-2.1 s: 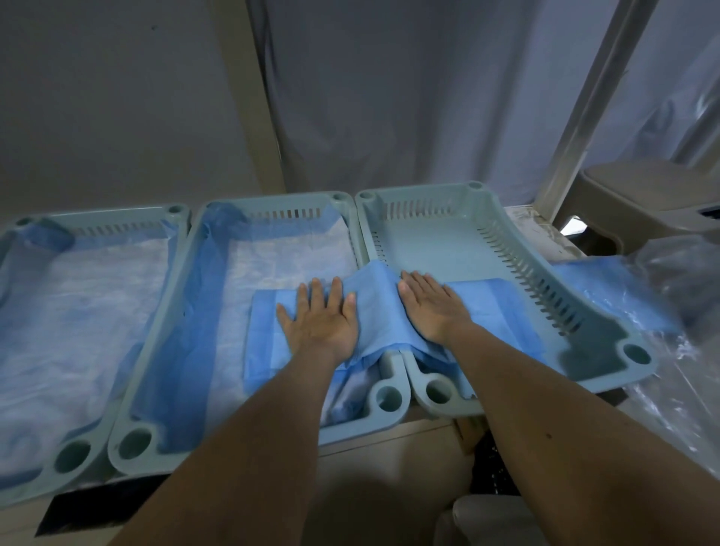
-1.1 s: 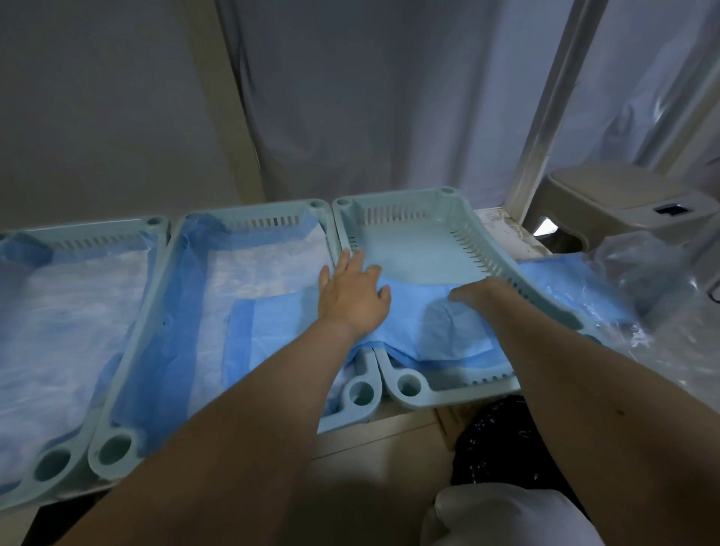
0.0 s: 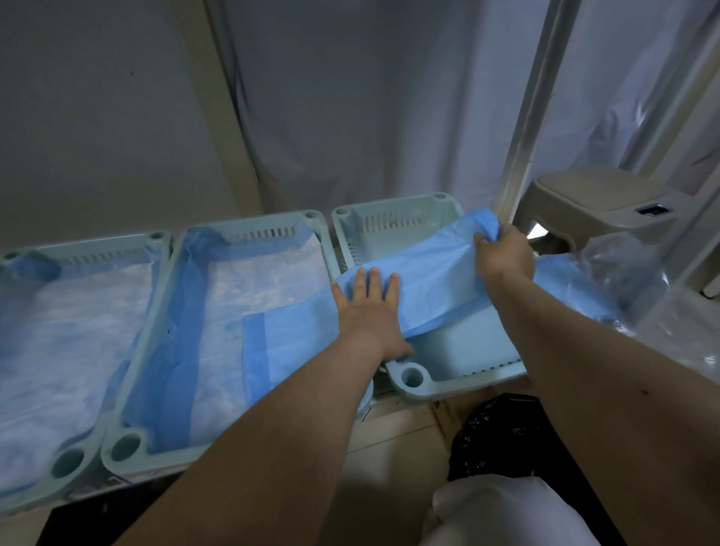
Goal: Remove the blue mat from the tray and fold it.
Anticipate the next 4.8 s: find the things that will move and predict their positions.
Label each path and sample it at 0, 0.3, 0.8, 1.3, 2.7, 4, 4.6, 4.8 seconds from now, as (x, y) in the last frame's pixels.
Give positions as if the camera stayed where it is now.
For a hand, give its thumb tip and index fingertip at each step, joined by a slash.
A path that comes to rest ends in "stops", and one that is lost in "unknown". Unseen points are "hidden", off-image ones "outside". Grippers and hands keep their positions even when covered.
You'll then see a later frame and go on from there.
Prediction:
blue absorbent mat: (371, 299) (375, 309) (375, 308) (382, 249) (359, 311) (387, 315) (369, 315) (368, 314)
left hand: (411, 347)/(393, 269) (377, 341)/(374, 273) (376, 335)/(378, 274) (350, 284)/(344, 227) (403, 323)/(404, 317) (483, 340)/(460, 307) (424, 316)/(416, 296) (440, 348)/(430, 308)
right hand: (483, 233)/(492, 234) (477, 261)/(488, 262) (483, 247)/(487, 254) (481, 187)/(483, 198) (417, 297)/(412, 306) (463, 263)/(465, 275) (454, 274)/(449, 286) (423, 288)/(417, 273)

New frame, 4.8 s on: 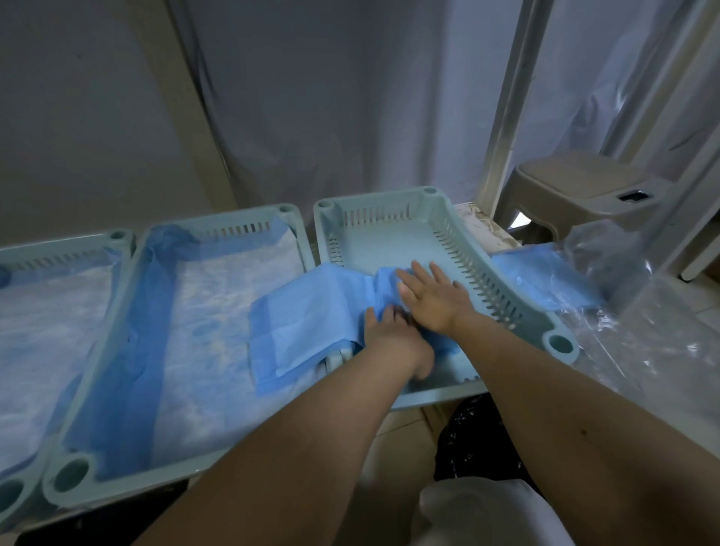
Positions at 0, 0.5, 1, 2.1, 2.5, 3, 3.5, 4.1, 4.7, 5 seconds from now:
blue absorbent mat: (347, 313) (349, 314) (342, 292) (417, 308) (425, 306) (410, 311) (403, 311) (404, 310) (400, 319) (406, 317)
left hand: (421, 346)/(411, 304) (423, 347)/(405, 310) (376, 319)/(333, 269) (392, 339)/(391, 300) (466, 325)/(458, 294) (426, 342)/(414, 304) (431, 315)/(433, 298) (417, 324)/(408, 315) (428, 333)/(416, 298) (438, 326)/(411, 296)
right hand: (402, 283)/(397, 267) (435, 286)/(454, 282) (392, 230)/(395, 235) (496, 249)/(501, 246) (508, 274)/(513, 262) (426, 285)/(435, 289) (462, 286)/(462, 285) (446, 300)/(443, 272) (423, 309)/(421, 283) (445, 300)/(467, 298)

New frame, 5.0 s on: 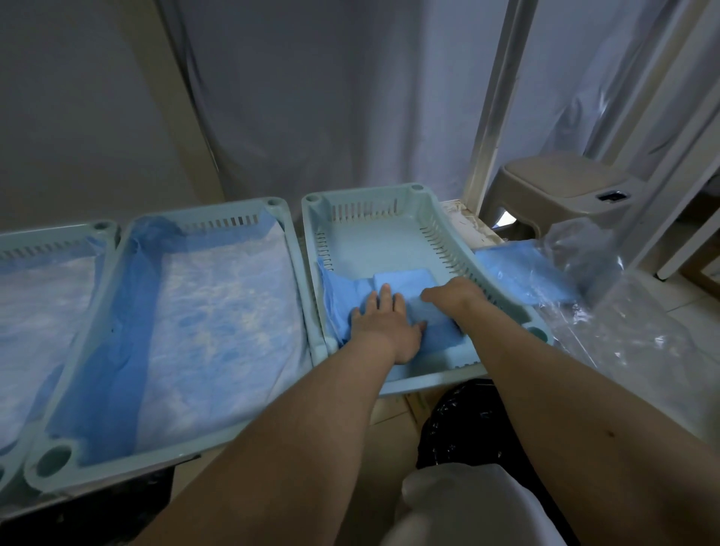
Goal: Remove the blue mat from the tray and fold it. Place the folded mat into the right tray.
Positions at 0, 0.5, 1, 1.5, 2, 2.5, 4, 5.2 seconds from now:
blue absorbent mat: (391, 310) (411, 307) (388, 317) (384, 313) (382, 315) (387, 313) (425, 309) (421, 314)
blue mat with white padding: (200, 329) (200, 329) (200, 329) (200, 329) (200, 329) (200, 329) (200, 329) (208, 310)
left hand: (421, 318)/(396, 289) (440, 322)/(423, 314) (365, 261)/(388, 283) (377, 311)/(366, 274) (374, 342)/(376, 286) (383, 325)/(367, 290) (400, 312)/(400, 305) (77, 372)/(96, 348)
right hand: (429, 293)/(450, 292) (469, 278)/(476, 273) (380, 277)/(389, 286) (419, 285)/(422, 278) (380, 310)/(382, 283) (392, 303)/(410, 310) (416, 295)/(418, 283) (132, 390)/(125, 397)

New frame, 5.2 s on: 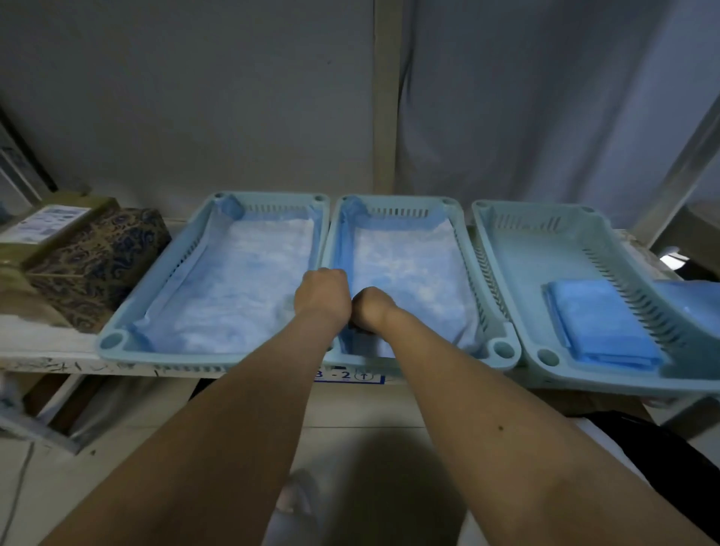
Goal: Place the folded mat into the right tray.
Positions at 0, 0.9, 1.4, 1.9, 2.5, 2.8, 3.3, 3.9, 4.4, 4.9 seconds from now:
blue mat with white padding: (403, 276) (410, 276) (404, 278) (376, 270) (323, 280) (321, 283) (320, 286) (305, 274) (304, 271) (321, 262)
left hand: (328, 293)/(334, 282) (345, 290)/(344, 291) (371, 254)/(363, 272) (312, 236)/(312, 234) (222, 258)/(209, 239) (282, 284)/(271, 268) (385, 303)/(378, 301) (353, 256)/(363, 251) (312, 218)/(317, 227) (362, 280)/(360, 270)
right hand: (354, 317)/(358, 319) (377, 296)/(362, 298) (389, 262)/(388, 265) (346, 253)/(338, 258) (308, 279)/(310, 284) (322, 272)/(312, 273) (395, 312)/(416, 313) (393, 260)/(381, 258) (363, 288)/(356, 290) (439, 191)/(462, 170)

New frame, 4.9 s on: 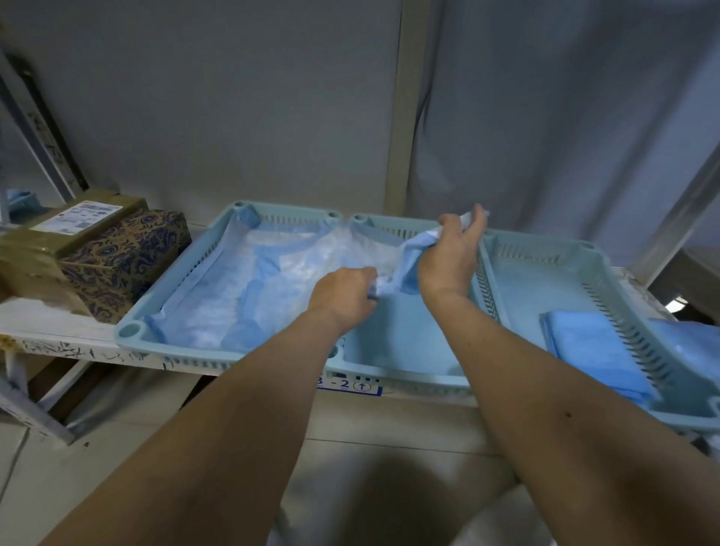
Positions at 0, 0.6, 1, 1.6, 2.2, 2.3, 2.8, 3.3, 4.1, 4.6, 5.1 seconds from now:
blue mat with white padding: (332, 274) (352, 289) (339, 288) (333, 294) (323, 291) (325, 291) (336, 290) (313, 283) (309, 292) (303, 298) (297, 292)
left hand: (369, 293)/(368, 284) (405, 301)/(404, 317) (377, 254)/(389, 282) (327, 284)/(337, 287) (322, 292)/(331, 283) (321, 287)/(331, 292) (295, 284)/(299, 290) (254, 310)/(259, 303) (231, 292)/(215, 314) (222, 313)/(221, 307) (181, 291)/(212, 298)
right hand: (447, 216)/(470, 199) (457, 298)/(444, 288) (390, 291)/(369, 294) (358, 269)/(355, 300) (339, 283)/(333, 272) (341, 280)/(328, 276) (347, 220)/(348, 216) (280, 271)/(267, 248) (264, 299)/(253, 303) (255, 291)/(238, 291) (226, 295)/(229, 289)

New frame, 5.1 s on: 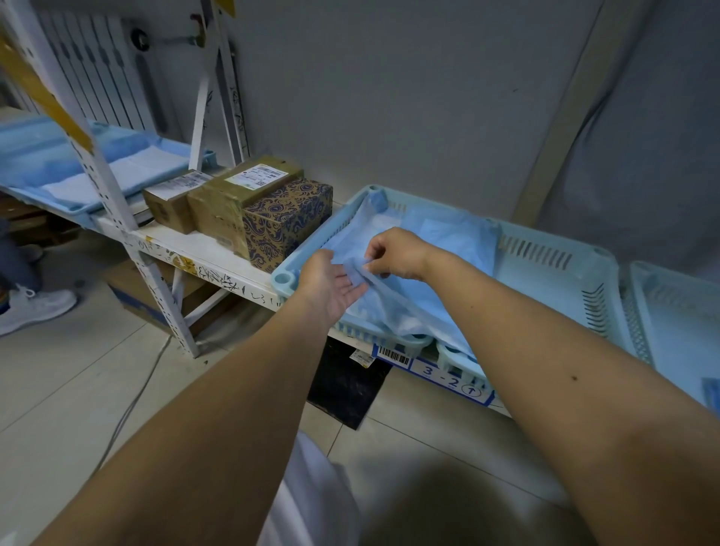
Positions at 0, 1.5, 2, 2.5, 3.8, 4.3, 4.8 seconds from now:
blue mat with white padding: (428, 281) (430, 269) (424, 268) (426, 293) (436, 304) (429, 314) (429, 309)
left hand: (337, 255)/(356, 267) (306, 296)/(330, 274) (252, 306)/(292, 301) (355, 297)/(371, 292) (384, 248)/(358, 244) unknown
right hand: (369, 268)/(370, 263) (463, 330)/(469, 340) (494, 319)/(487, 315) (510, 360)/(519, 366) (482, 269)/(492, 286) (483, 235)/(480, 259) (485, 231)/(477, 240)

